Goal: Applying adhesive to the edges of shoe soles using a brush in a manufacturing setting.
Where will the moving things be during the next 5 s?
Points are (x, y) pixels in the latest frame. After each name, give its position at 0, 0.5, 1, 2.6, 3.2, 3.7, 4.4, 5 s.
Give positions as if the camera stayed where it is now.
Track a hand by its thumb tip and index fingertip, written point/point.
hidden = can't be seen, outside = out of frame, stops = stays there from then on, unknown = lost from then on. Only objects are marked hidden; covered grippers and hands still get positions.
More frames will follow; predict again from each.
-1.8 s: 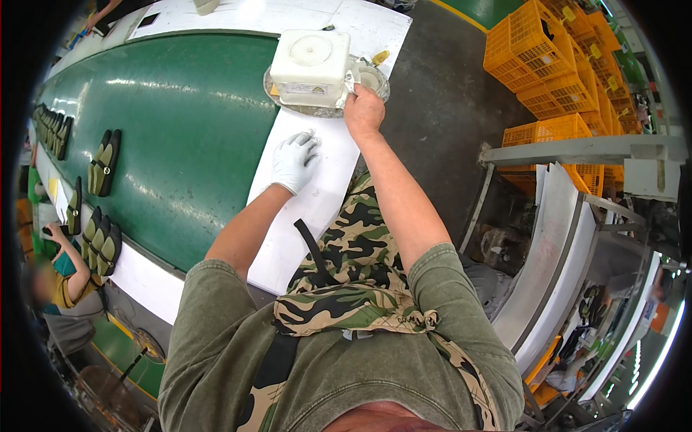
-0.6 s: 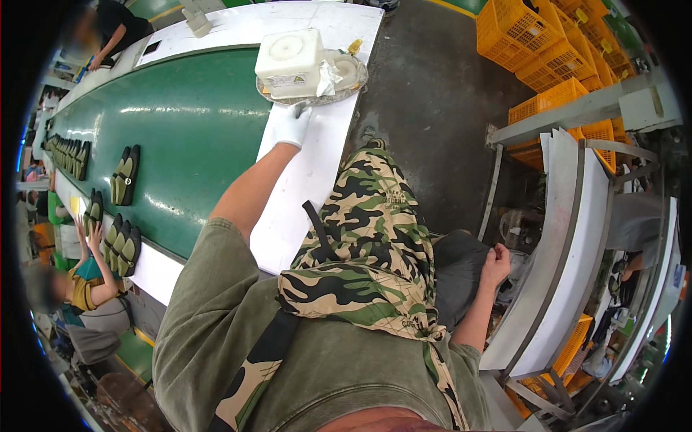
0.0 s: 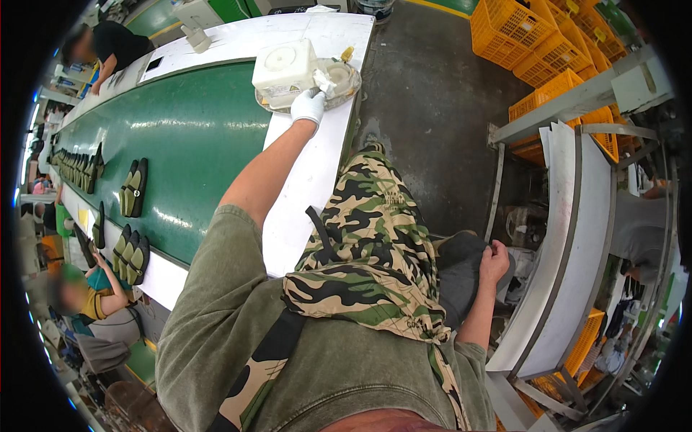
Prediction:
left hand: (321, 92)/(319, 91) (321, 97)/(320, 91) (316, 119)/(315, 107) (316, 155)/(314, 140) (337, 102)/(328, 92) (324, 107)/(318, 98) (329, 99)/(321, 85) (284, 147)/(278, 136)
right hand: (488, 246)/(493, 240) (348, 127)/(343, 106) (326, 107)/(326, 83) (497, 261)/(511, 255) (497, 258)/(508, 254) (496, 256)/(507, 253) stops

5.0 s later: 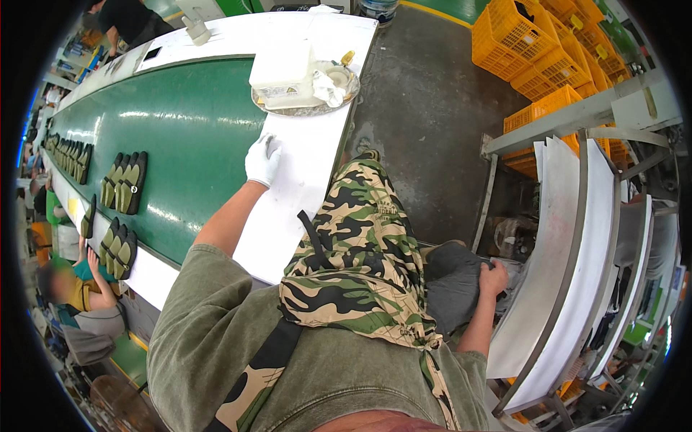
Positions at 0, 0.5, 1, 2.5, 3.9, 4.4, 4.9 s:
white cloth rag: (328, 89) (336, 90) (345, 101) (361, 138) (343, 151) (331, 157) (333, 162)
left hand: (279, 149)/(274, 137) (284, 152)/(280, 142) (285, 153)/(280, 143) (299, 123)/(303, 124) (280, 158)/(288, 146) (305, 147)/(319, 135) (292, 162)/(304, 148)
right hand: (485, 265)/(495, 261) (338, 102)/(348, 82) (343, 103)/(345, 101) (361, 139)/(360, 132) (343, 149)/(335, 136) (332, 165)/(332, 151) (348, 161)/(343, 151)

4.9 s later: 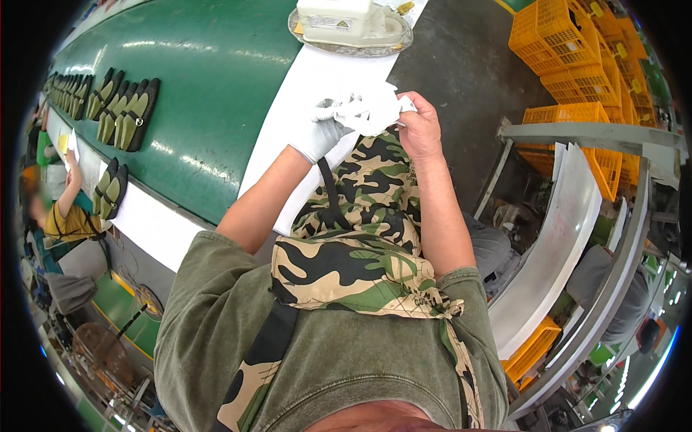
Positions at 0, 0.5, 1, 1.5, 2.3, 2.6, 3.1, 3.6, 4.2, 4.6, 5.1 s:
white cloth rag: (370, 109) (377, 110) (391, 103) (378, 104) (400, 102) (397, 94) (388, 100) (396, 108) (379, 130) (386, 125) (386, 128)
left hand: (331, 101)/(345, 88) (350, 122)/(371, 90) (346, 101)/(359, 92) (351, 107)/(364, 101) (347, 113)/(356, 90) (368, 134)/(364, 90) (363, 113)/(372, 107) (373, 125)/(378, 125) (368, 112)/(384, 106) (378, 125)/(389, 116) (378, 127)/(389, 118)
right hand: (396, 112)/(394, 101) (396, 115)/(389, 98) (419, 103)/(415, 87) (398, 102)/(386, 84) (419, 100)/(406, 79) (415, 96)/(403, 75) (423, 95)/(413, 79) (408, 100)/(403, 85) (389, 138)/(389, 126) (428, 110)/(428, 95) (403, 118)/(401, 103)

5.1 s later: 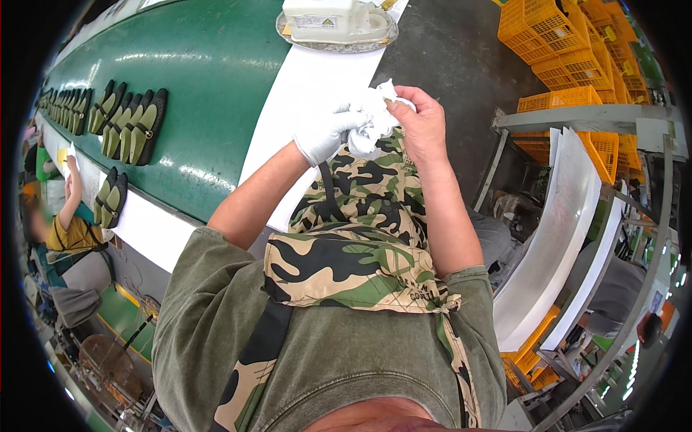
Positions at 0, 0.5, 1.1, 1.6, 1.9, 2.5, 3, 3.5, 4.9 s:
white cloth rag: (374, 117) (367, 119) (373, 117) (373, 117) (370, 117) (368, 111) (364, 96) (359, 69) (364, 24)
left hand: (366, 116)/(377, 107) (365, 112)/(377, 101) (372, 118)/(383, 109) (368, 111)/(382, 99) (369, 113)/(380, 105) (364, 112)/(371, 83) (360, 90)/(366, 77) (344, 74)/(335, 55) unknown
right hand: (389, 105)/(387, 91) (376, 122)/(375, 107) (385, 108)/(380, 91) (383, 118)/(374, 102) (382, 113)/(378, 96) (373, 114)/(373, 99) (371, 106)/(377, 92) (360, 71)/(372, 67) (364, 29)/(362, 25)

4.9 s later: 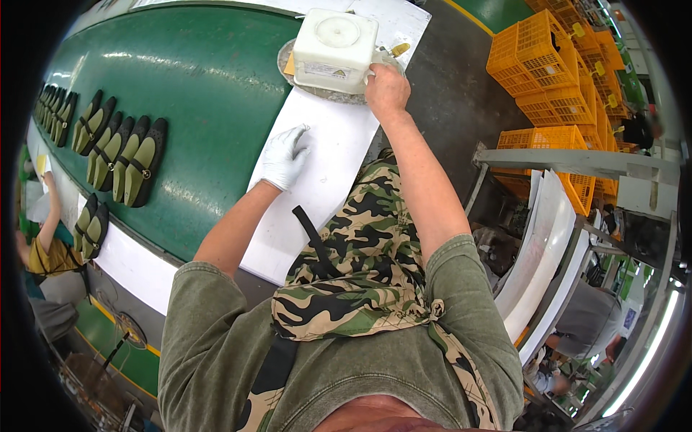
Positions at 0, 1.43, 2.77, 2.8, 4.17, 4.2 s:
right hand: (373, 78)/(372, 73) (371, 78)/(374, 73) (467, 284)/(479, 283) (467, 284)/(479, 283) (469, 276)/(475, 276) (469, 276)/(475, 276)

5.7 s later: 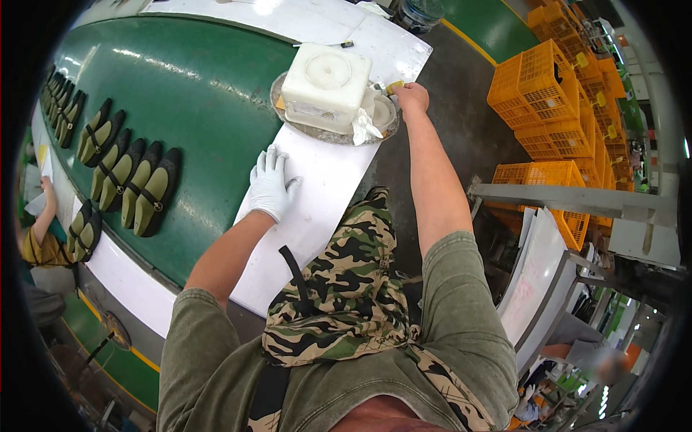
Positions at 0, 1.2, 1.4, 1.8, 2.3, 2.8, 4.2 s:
yellow-handled glue brush: (394, 89) (383, 107) (389, 106) (388, 116) (396, 123) (406, 129) (501, 300)
black shoe on green last: (157, 193) (157, 193) (157, 193) (157, 193) (169, 191) (190, 220) (432, 320)
left hand: (295, 178)/(283, 154) (297, 175)/(285, 152) (298, 175)/(286, 151) (296, 176)/(285, 156) (174, 196)/(158, 174) (193, 231)/(175, 216) (408, 274)/(433, 243)
right hand: (393, 87)/(400, 91) (390, 106)/(386, 101) (397, 104)/(394, 99) (402, 111)/(405, 108) (407, 112)/(407, 114) (409, 123)/(412, 125) (479, 251)/(487, 252)

